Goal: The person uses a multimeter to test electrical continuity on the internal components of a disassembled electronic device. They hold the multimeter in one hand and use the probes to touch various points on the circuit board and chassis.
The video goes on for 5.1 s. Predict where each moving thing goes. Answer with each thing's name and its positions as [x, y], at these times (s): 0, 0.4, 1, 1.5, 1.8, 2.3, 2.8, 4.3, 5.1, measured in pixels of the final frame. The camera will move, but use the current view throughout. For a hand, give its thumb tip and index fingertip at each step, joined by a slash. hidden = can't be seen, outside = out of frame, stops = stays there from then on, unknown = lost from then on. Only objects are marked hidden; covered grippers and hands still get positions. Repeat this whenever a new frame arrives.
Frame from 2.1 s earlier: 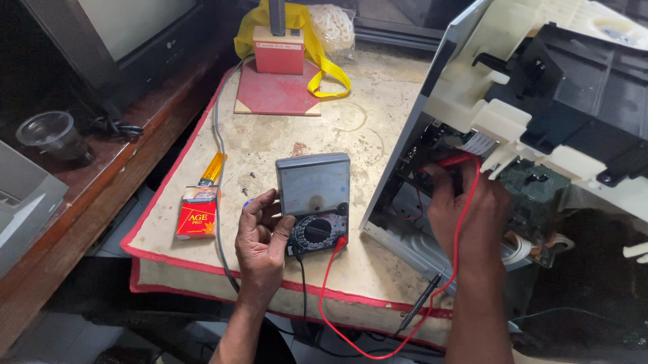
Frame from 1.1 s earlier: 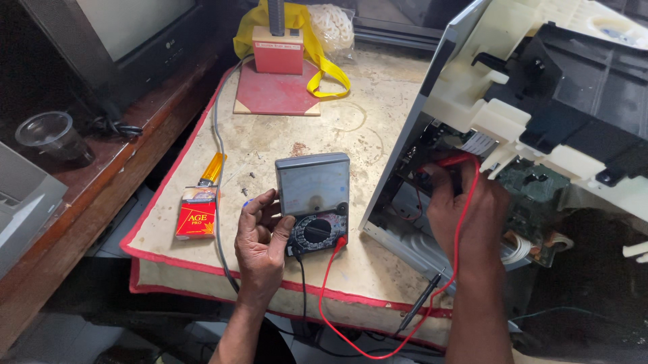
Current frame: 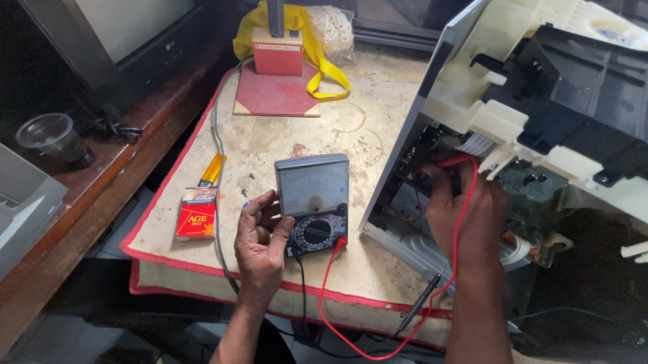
red test probe: [448, 162] [447, 162] [447, 162] [447, 162] [447, 162] [447, 162] [450, 162] [447, 162] [467, 249]
right hand: [422, 160]/[440, 170] [424, 163]/[439, 169] [431, 167]/[438, 165] [432, 168]/[438, 167] [430, 168]/[440, 168] [432, 169]/[437, 168] [436, 170]/[440, 168] [435, 171]/[436, 170] [470, 245]/[462, 250]

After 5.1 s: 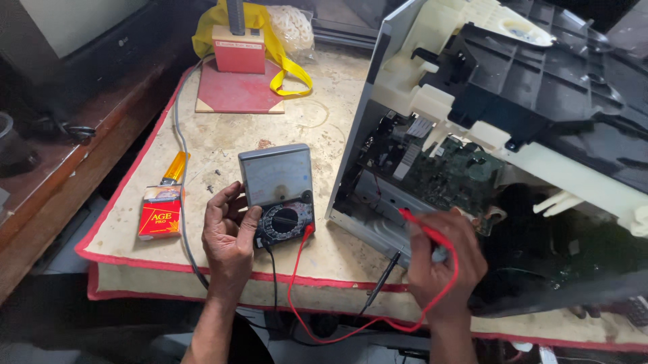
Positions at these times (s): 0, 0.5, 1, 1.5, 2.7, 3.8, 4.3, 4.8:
red test probe: [419, 224] [401, 278] [392, 286] [390, 286] [383, 286] stops
grey analog multimeter: [279, 196] [274, 194] [270, 192] stops
left hand: [256, 210]/[237, 188] [252, 208]/[233, 186] [249, 204]/[231, 183] stops
right hand: [422, 221]/[416, 226] [404, 301]/[394, 287] [391, 310]/[383, 294] [389, 313]/[379, 293] [378, 306]/[374, 291] stops

